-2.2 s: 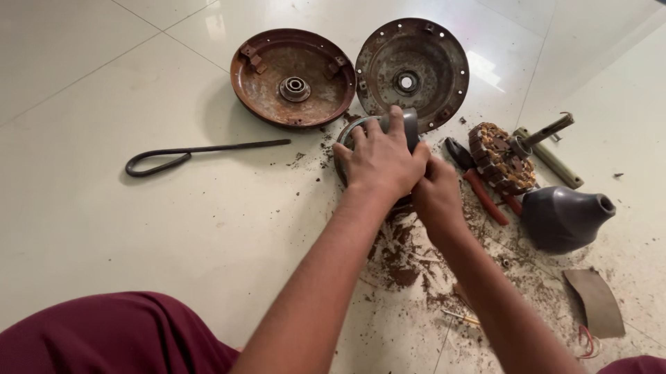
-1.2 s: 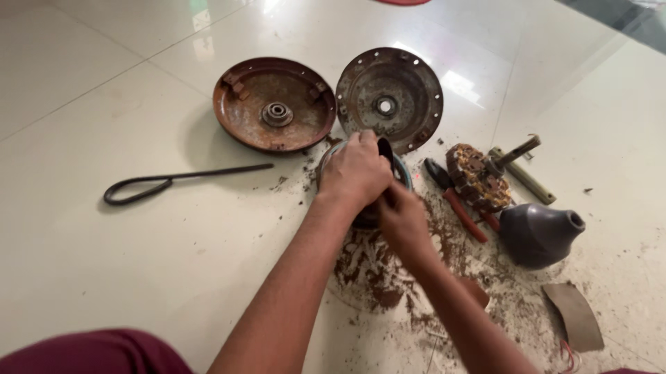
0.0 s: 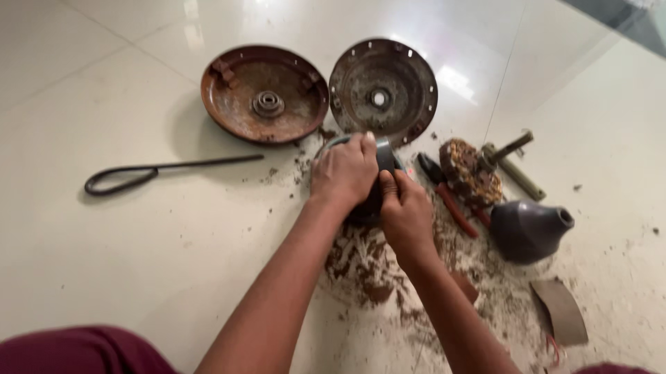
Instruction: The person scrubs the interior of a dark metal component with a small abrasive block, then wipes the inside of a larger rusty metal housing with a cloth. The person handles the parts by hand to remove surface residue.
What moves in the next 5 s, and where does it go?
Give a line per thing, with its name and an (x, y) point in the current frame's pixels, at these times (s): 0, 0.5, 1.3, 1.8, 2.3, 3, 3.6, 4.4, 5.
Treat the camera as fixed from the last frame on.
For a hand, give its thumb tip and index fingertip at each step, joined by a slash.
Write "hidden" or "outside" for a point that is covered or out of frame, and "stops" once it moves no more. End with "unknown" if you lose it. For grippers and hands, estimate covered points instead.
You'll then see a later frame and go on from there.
gray cone-shaped fan canopy: (375, 177) (468, 89) (390, 164) (396, 155) (412, 174) (472, 261) stops
dark gray cone-shaped fan canopy: (528, 231) (528, 231) (528, 231) (528, 231) (528, 231) (528, 231) (534, 204) (368, 170) (375, 178)
left hand: (370, 142)/(365, 155) (293, 24)/(338, 55) (379, 118)/(379, 147) (339, 135)/(354, 153) (417, 153)/(399, 144) (358, 97)/(345, 109) (354, 121)/(350, 136) (382, 152)/(360, 151) (382, 151)/(382, 168)
right hand: (385, 180)/(386, 191) (485, 116)/(464, 118) (439, 131)/(407, 139) (399, 160)/(403, 147) (418, 154)/(394, 162) (573, 212)/(627, 216) (552, 209)/(586, 205) (367, 206)/(378, 156) (362, 217)/(382, 183)

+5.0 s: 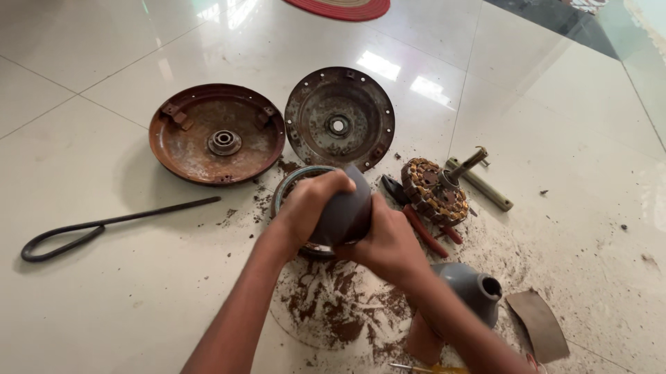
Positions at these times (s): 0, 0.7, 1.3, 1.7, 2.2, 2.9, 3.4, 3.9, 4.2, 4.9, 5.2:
dark gray cone-shaped fan canopy: (344, 209) (336, 207) (326, 209) (350, 210) (332, 188) (335, 194) (347, 196) (350, 195) (368, 190) (331, 201) (342, 208)
left hand: (351, 178)/(357, 194) (347, 176)/(350, 181) (346, 179)/(342, 187) (374, 188)/(368, 165) (344, 185)/(325, 150) (354, 173)/(340, 164) (366, 180)/(356, 152) (368, 183)/(354, 156) (373, 166)/(334, 144) (344, 178)/(308, 175) (345, 189)/(314, 184)
right hand: (342, 249)/(360, 209) (340, 251)/(338, 231) (317, 242)/(352, 180) (349, 253)/(346, 227) (327, 232)/(354, 185) (336, 218)/(356, 185) (351, 241)/(348, 219) (341, 232)/(345, 196) (353, 233)/(354, 216) (367, 208)/(363, 214) (388, 159)/(356, 178)

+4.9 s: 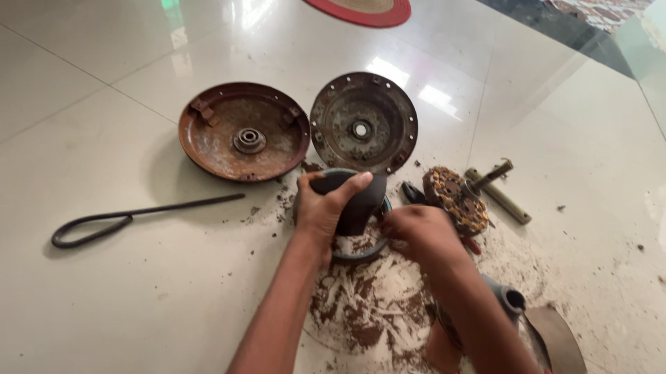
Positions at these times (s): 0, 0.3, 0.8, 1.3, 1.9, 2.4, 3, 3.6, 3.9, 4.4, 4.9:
dark gray cone-shaped fan canopy: (353, 201) (362, 208) (361, 209) (362, 208) (363, 203) (358, 203) (367, 211) (353, 203) (364, 207) (364, 212) (359, 208)
left hand: (369, 178)/(328, 174) (369, 189)/(335, 183) (373, 185)/(341, 174) (359, 183)/(335, 172) (358, 182)/(331, 172) (339, 202)/(341, 190) (342, 194)/(347, 202) (327, 189)/(332, 190) (328, 187)/(335, 198) (340, 177)/(348, 187) (329, 183)/(346, 189)
right hand: (387, 209)/(381, 215) (410, 162)/(374, 179) (417, 164)/(369, 180) (419, 169)/(374, 180) (389, 193)/(386, 186) (408, 171)/(382, 170) (389, 202)/(394, 192) (402, 195)/(383, 193) (422, 175)/(362, 181) (386, 185)/(368, 194) (399, 206)/(376, 203)

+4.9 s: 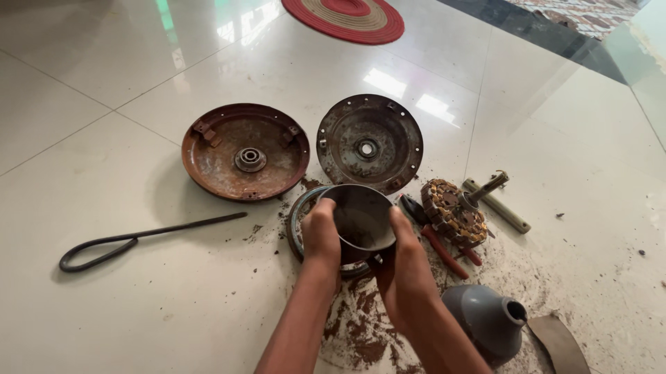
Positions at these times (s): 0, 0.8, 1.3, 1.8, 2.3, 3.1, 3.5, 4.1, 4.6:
dark gray cone-shaped fan canopy: (360, 221) (367, 230) (372, 204) (360, 220) (360, 236) (373, 222) (360, 233) (360, 237) (367, 211)
left hand: (329, 198)/(346, 203) (333, 197)/(350, 209) (329, 172)/(344, 207) (347, 184)/(345, 181) (331, 193)/(342, 209) (349, 170)/(343, 182) (331, 194)/(337, 205) (332, 202)/(336, 215) (368, 188)/(345, 185)
right hand: (399, 219)/(377, 216) (419, 185)/(373, 203) (402, 211)/(391, 213) (393, 226)/(375, 225) (417, 213)/(362, 217) (393, 229)/(376, 231) (414, 199)/(363, 212) (409, 185)/(359, 200) (394, 218)/(380, 221)

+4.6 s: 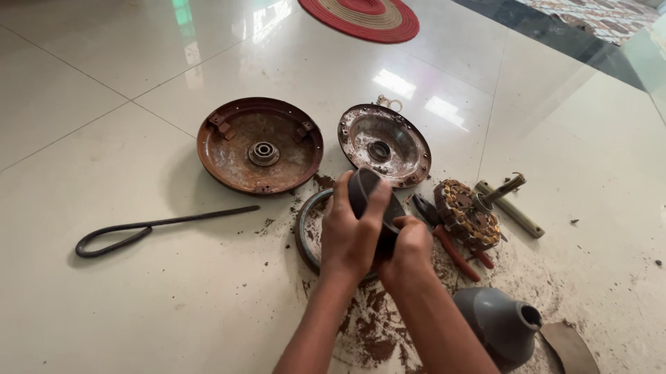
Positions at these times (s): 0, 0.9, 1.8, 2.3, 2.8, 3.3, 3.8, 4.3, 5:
dark gray cone-shaped fan canopy: (378, 210) (376, 245) (373, 236) (365, 217) (366, 222) (381, 233) (369, 227) (362, 227) (360, 238)
copper-wound fan stator with shaft: (467, 214) (467, 214) (467, 214) (467, 214) (467, 214) (467, 214) (467, 208) (474, 193) (474, 193)
left hand: (381, 186)/(356, 182) (350, 203)/(358, 220) (335, 192)/(354, 220) (334, 178)/(336, 204) (340, 190)/(345, 206) (355, 196)/(364, 212) (343, 220)/(342, 216) (348, 204)/(345, 197) (363, 208)/(364, 196)
right hand: (404, 218)/(389, 220) (413, 200)/(362, 208) (430, 200)/(373, 207) (394, 210)/(376, 210) (405, 210)/(374, 215) (426, 192)/(376, 200) (435, 202)/(459, 177) (383, 282)/(366, 233) (356, 295)/(352, 258)

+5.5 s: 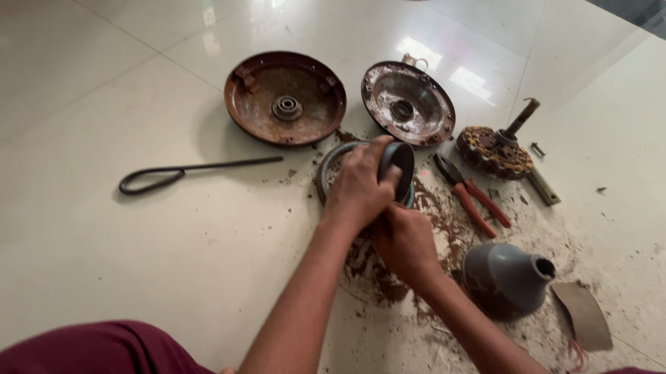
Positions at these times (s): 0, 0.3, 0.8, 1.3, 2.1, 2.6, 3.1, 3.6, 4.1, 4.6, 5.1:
dark gray cone-shaped fan canopy: (390, 175) (386, 185) (396, 175) (380, 188) (383, 186) (409, 158) (393, 178) (399, 155) (367, 181) stops
left hand: (387, 172)/(383, 144) (364, 186)/(387, 154) (399, 185)/(394, 134) (382, 166)/(381, 162) (271, 64)/(307, 96) (308, 92)/(325, 117) (317, 100)/(332, 125) (330, 103)/(337, 130) (377, 149)/(361, 153) (386, 177)/(366, 167) (389, 174)/(363, 160)
right hand: (372, 221)/(373, 216) (365, 229)/(370, 200) (381, 211)/(375, 213) (351, 247)/(352, 196) (433, 181)/(425, 178) (434, 185)/(425, 191) (441, 181)/(436, 191) (431, 181)/(416, 178) (433, 190)/(436, 194) (366, 236)/(374, 246) (384, 223)/(374, 212)

